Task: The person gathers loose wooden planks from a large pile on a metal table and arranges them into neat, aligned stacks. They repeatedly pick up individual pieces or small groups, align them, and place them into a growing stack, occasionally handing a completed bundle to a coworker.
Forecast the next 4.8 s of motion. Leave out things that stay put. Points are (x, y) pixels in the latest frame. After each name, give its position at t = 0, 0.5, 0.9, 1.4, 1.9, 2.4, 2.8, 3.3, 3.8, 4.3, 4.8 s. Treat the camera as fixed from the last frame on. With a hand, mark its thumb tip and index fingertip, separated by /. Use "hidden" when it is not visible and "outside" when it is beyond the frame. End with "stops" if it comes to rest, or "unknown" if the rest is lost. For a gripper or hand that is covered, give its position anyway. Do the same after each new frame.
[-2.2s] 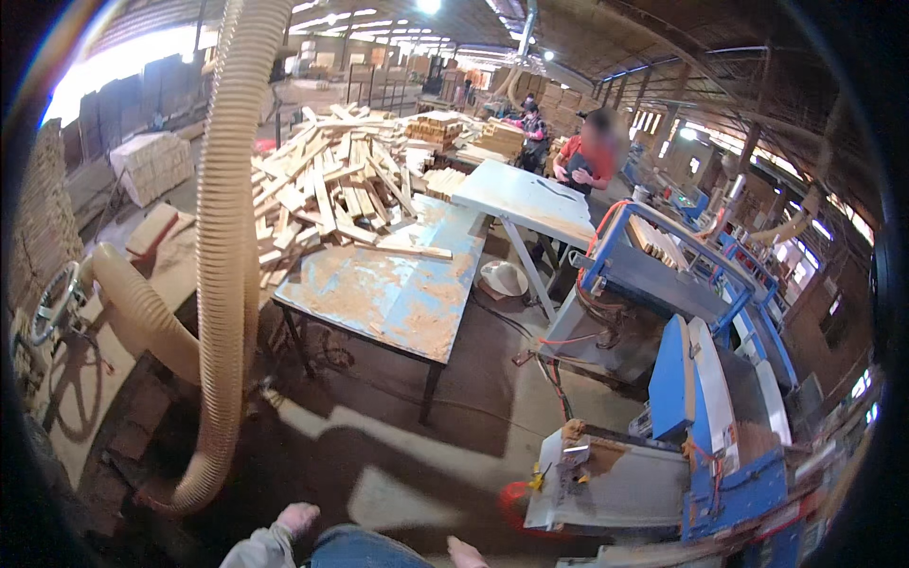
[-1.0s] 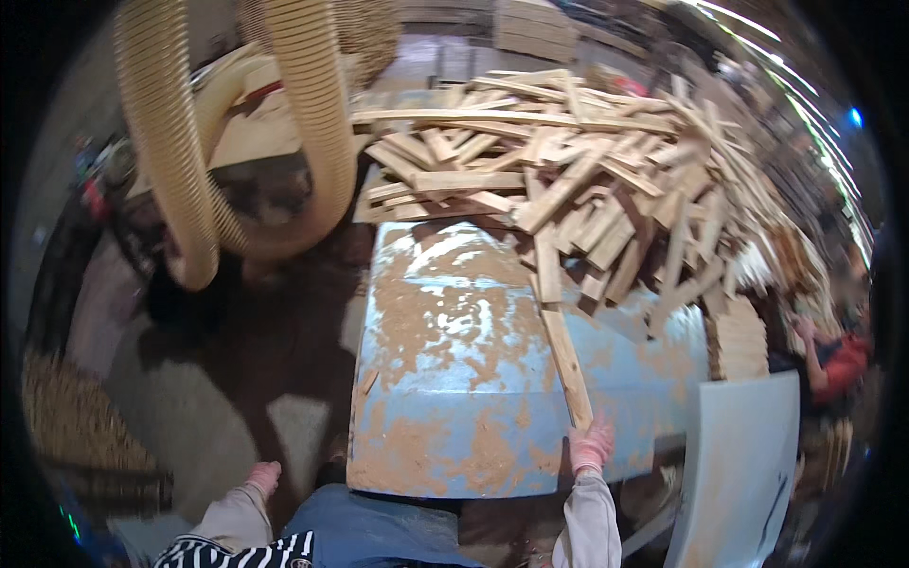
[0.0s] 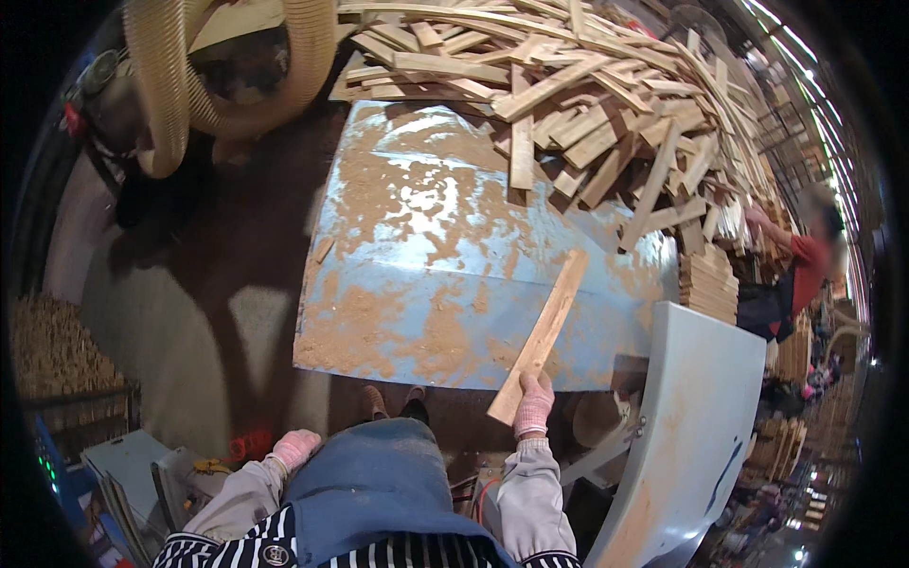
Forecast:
wooden plank: (541, 338) (446, 347) (263, 317) (311, 242) (450, 215) (386, 239) (363, 197) (368, 190) stops
wooden plank: hidden hidden hidden hidden hidden hidden hidden (644, 139) (644, 139) (642, 144) (579, 200)
pair of wooden planks: hidden hidden hidden hidden hidden hidden (603, 135) (597, 136) (557, 203) (539, 237) (539, 237)
left hand: (315, 447)/(316, 445) (315, 472)/(316, 471) (320, 476)/(322, 472) (339, 483)/(338, 478) (342, 475)/(343, 469) (328, 469)/(328, 466) (334, 412)/(333, 408) (401, 338)/(397, 337) (430, 326)/(427, 326) (412, 330)/(412, 329) (465, 312)/(462, 316)
right hand: (528, 374)/(530, 366) (416, 411)/(430, 404) (292, 363)/(306, 341) (336, 320)/(344, 305) (428, 254)/(429, 252) (365, 292)/(389, 278) (339, 229)/(360, 225) (575, 153)/(576, 168) (530, 250)/(531, 255) (597, 191)/(598, 193) (535, 274)/(559, 258)

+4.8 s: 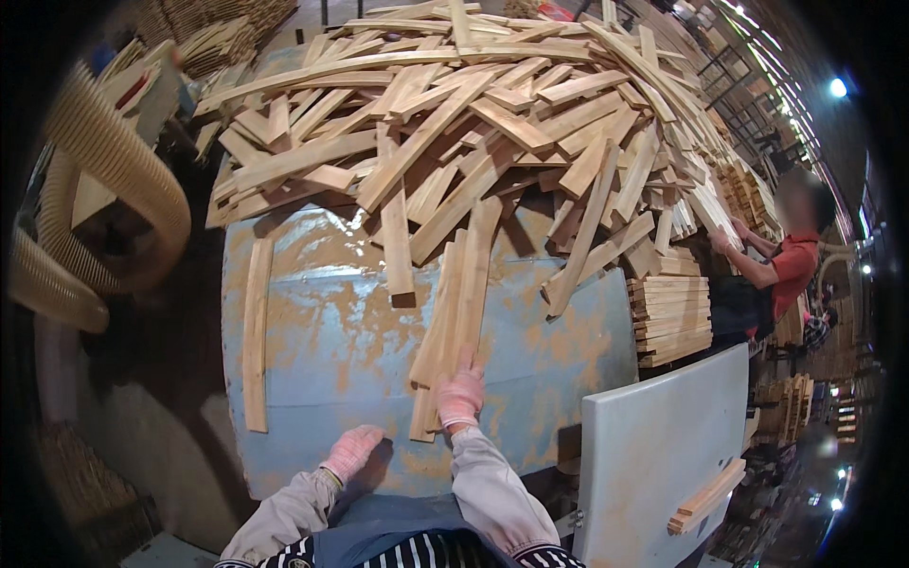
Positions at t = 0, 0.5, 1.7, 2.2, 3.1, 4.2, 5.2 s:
wooden plank: (473, 291) (356, 327) (267, 332) stops
pair of wooden planks: (442, 329) (442, 329) (442, 329) (491, 332) (484, 310) (441, 336) hidden
wooden plank: (395, 227) (395, 227) (395, 227) (395, 227) (395, 227) (417, 362) hidden
bundle of aligned planks: hidden hidden (343, 306) (325, 363) (337, 359) (333, 379) (327, 360)
pair of wooden planks: hidden hidden (457, 204) (457, 204) (457, 204) (457, 204) (426, 188)
left hand: (378, 436)/(381, 434) (342, 483)/(343, 482) (378, 388)/(368, 385) (339, 425)/(345, 423) (360, 427)/(335, 401) (360, 452)/(339, 425) (368, 438)/(312, 414)
right hand: (447, 376)/(472, 349) (355, 418)/(374, 392) (375, 408)/(385, 397) (465, 375)/(515, 369) (458, 347)/(493, 326) (404, 387)/(444, 356) (454, 148)/(452, 163)

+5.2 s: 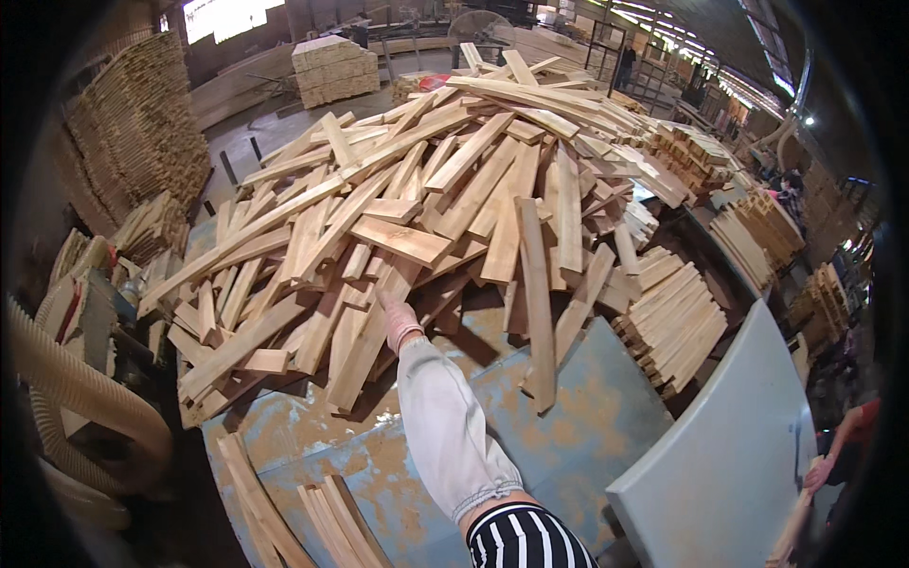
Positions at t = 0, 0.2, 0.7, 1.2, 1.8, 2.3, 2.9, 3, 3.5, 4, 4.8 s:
bundle of aligned planks: (342, 525) (351, 537) (366, 544) (365, 526) (367, 527) (366, 522) (361, 516) (348, 518) (365, 517) (357, 523) (368, 522)
pair of wooden planks: (372, 334) (396, 350) (479, 446) (460, 400) (384, 518) hidden hidden hidden hidden hidden hidden
wooden plank: hidden hidden (414, 337) (414, 337) (414, 337) (422, 323) (450, 341) (450, 364) hidden hidden hidden
left hand: outside outside outside outside/(354, 560) outside/(353, 561) outside/(356, 562) outside/(351, 566) outside/(351, 564) (416, 565)/(347, 556) stops
right hand: (384, 280)/(393, 292) (410, 303)/(402, 310) (492, 527)/(524, 497) (459, 449)/(481, 415) (413, 553)/(415, 540) (413, 329)/(439, 325) (421, 359)/(426, 358) (442, 396)/(447, 392) (435, 549)/(434, 531) (392, 246)/(417, 262) (494, 549)/(516, 525)

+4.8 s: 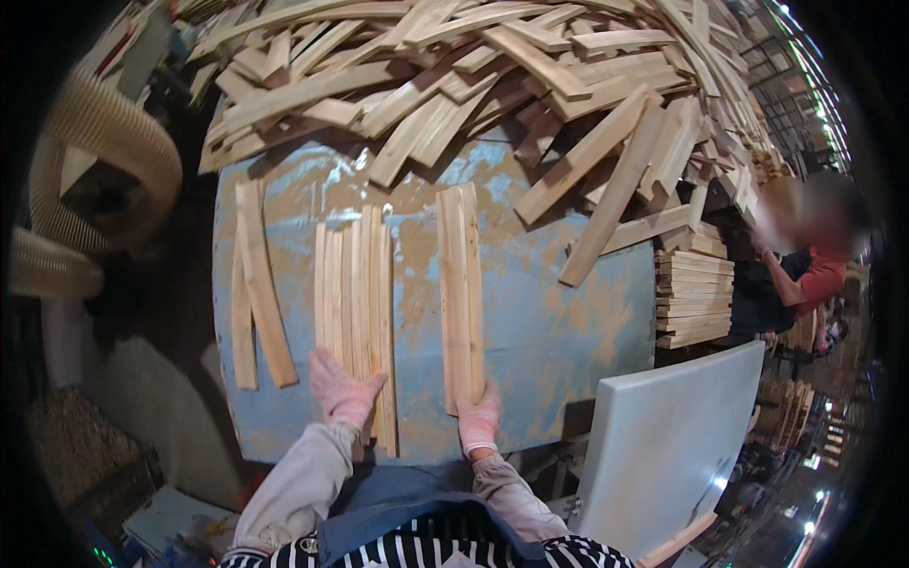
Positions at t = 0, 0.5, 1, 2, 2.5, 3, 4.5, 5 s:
bundle of aligned planks: (354, 315) (367, 317) (363, 318) (368, 325) (376, 326) (359, 325) (370, 327) (368, 332)
small bunch of planks: (460, 295) (478, 289) (397, 338) hidden hidden hidden hidden hidden
wooden plank: (615, 195) (615, 195) (615, 195) (615, 201) (590, 332) (584, 345) stops
wooden plank: (639, 230) (639, 230) (639, 230) (639, 230) (639, 230) (643, 237) (616, 244) (616, 244)
wooden plank: hidden hidden hidden hidden hidden hidden (581, 269) (486, 349)
right hand: (460, 389)/(487, 375) (470, 350)/(499, 321) (481, 281)/(504, 268) (562, 265)/(606, 266) (536, 382)/(563, 378) (586, 241)/(613, 256) (556, 353)/(547, 345) (546, 338)/(554, 338)

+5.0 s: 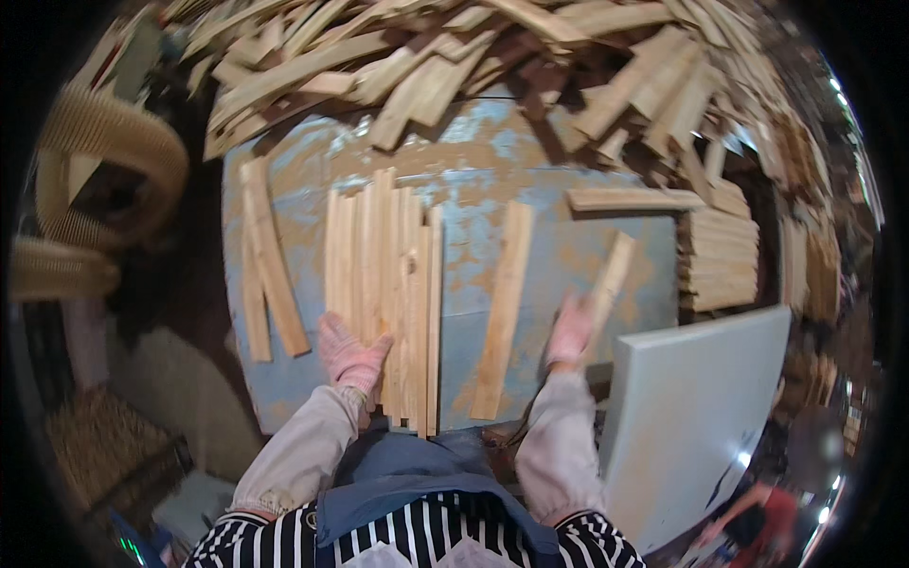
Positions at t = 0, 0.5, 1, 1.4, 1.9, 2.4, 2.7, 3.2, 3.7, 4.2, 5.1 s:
bundle of aligned planks: (382, 295) (398, 298) (408, 302) (401, 287) (399, 296) (397, 308) (410, 309) (402, 243) (417, 307) (422, 309) (647, 349)
wooden plank: (635, 200) (605, 228) hidden hidden hidden hidden hidden hidden hidden hidden hidden
wooden plank: (503, 310) (503, 310) (505, 293) (520, 318) (536, 344) stops
pair of wooden planks: (419, 92) (419, 92) (419, 92) (437, 82) (521, 238) (458, 316) hidden hidden hidden hidden hidden
left hand: (388, 340)/(329, 312) (384, 339)/(330, 314) (355, 320)/(327, 311) (362, 328)/(328, 319) (354, 313)/(330, 305) (335, 260)/(339, 252) (346, 241)/(344, 243) (233, 225)/(279, 186) (338, 318)/(360, 314) (364, 348)/(353, 326) (600, 390)/(597, 367)
right hand: (567, 299)/(575, 299) (581, 251)/(580, 248) (477, 277)/(487, 262) (445, 85)/(455, 92) (508, 319)/(518, 312) (494, 294)/(495, 283) (467, 258)/(467, 245) (510, 283)/(527, 211) (471, 336)/(469, 314) (460, 347)/(472, 330) (642, 475)/(662, 446)

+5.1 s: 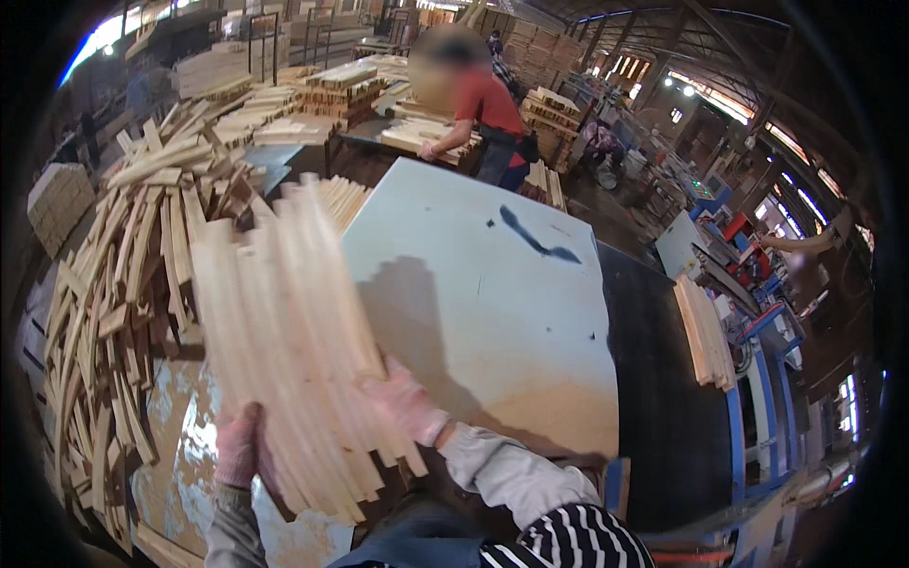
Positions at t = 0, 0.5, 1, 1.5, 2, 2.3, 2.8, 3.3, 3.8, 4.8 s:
bundle of aligned planks: (301, 348) (510, 262) (551, 253) (532, 244) stops
wooden plank: hidden hidden hidden (166, 266) (183, 270) (189, 297) (238, 516) (229, 535) (229, 535) hidden
wooden plank: hidden hidden hidden (178, 242) (178, 242) (175, 262) (197, 466) (200, 498) (204, 510) hidden
wooden plank: hidden hidden hidden (182, 230) (206, 231) (198, 251) (209, 445) (231, 445) (212, 476) (258, 452)
left hand: (253, 406)/(257, 401) (480, 264)/(464, 264) (502, 283)/(489, 274) (198, 339)/(197, 339) (181, 288)/(186, 304) (198, 324)/(212, 330) (286, 528)/(282, 536) (276, 525)/(244, 541) (266, 539)/(262, 543) (258, 486)/(234, 473)
right hand: (361, 380)/(367, 350) (555, 278)/(549, 284) (566, 261)/(577, 250) (270, 256)/(274, 257) (238, 243)/(228, 259) (210, 294)/(215, 293) (272, 478)/(276, 472) (302, 486)/(294, 449) (266, 512)/(271, 486) (305, 471)/(309, 456)

